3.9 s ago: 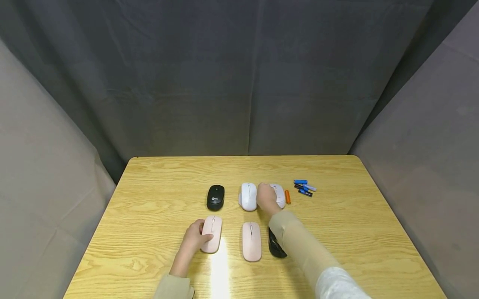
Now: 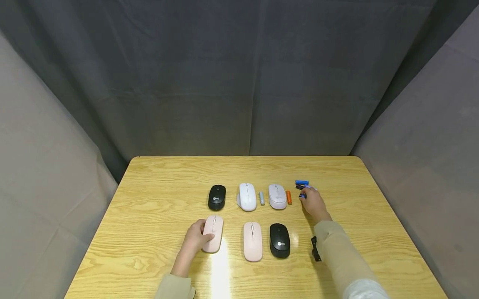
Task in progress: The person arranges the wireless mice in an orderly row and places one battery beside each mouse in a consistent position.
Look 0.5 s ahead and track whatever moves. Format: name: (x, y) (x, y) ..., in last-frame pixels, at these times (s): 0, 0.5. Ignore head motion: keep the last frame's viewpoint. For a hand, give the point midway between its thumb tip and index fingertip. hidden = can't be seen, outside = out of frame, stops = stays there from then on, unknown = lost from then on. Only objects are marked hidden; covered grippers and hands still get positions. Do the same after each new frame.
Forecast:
dark navy battery: (303, 196) (285, 180)
right hand: (306, 194) (290, 180)

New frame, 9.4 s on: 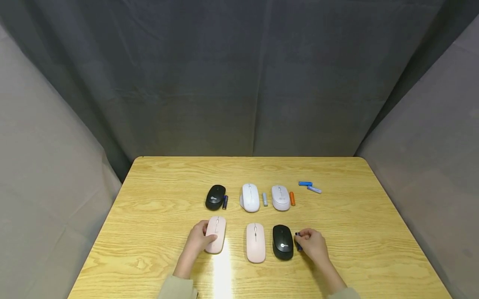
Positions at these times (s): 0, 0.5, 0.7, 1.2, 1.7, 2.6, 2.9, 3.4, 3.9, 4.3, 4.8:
right hand: (304, 234) (303, 236) (303, 236) (302, 236) (304, 231) (316, 187) (316, 188) (315, 189) (313, 193) (313, 194) (312, 187)

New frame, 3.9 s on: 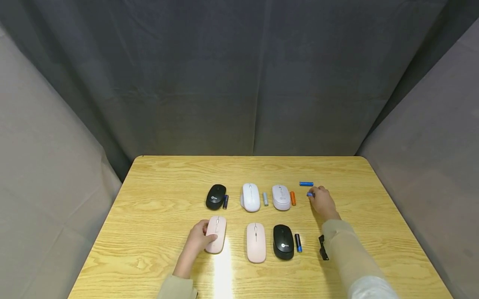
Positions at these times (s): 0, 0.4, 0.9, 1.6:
pale lavender-blue battery: (311, 194) (310, 195) (309, 189) (283, 204)
right hand: (314, 193) (314, 194) (312, 187) (290, 199)

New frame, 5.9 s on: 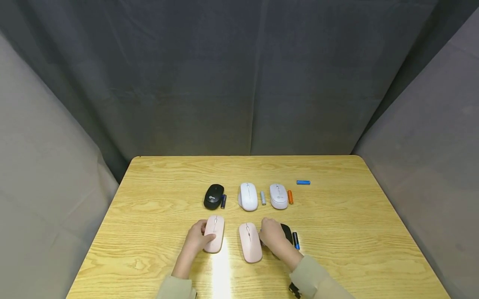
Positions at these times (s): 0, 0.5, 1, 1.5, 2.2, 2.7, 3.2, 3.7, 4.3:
right hand: (269, 228) (254, 222) (249, 229) (250, 226) (251, 219) (280, 185) (299, 179) (303, 183) (306, 188)

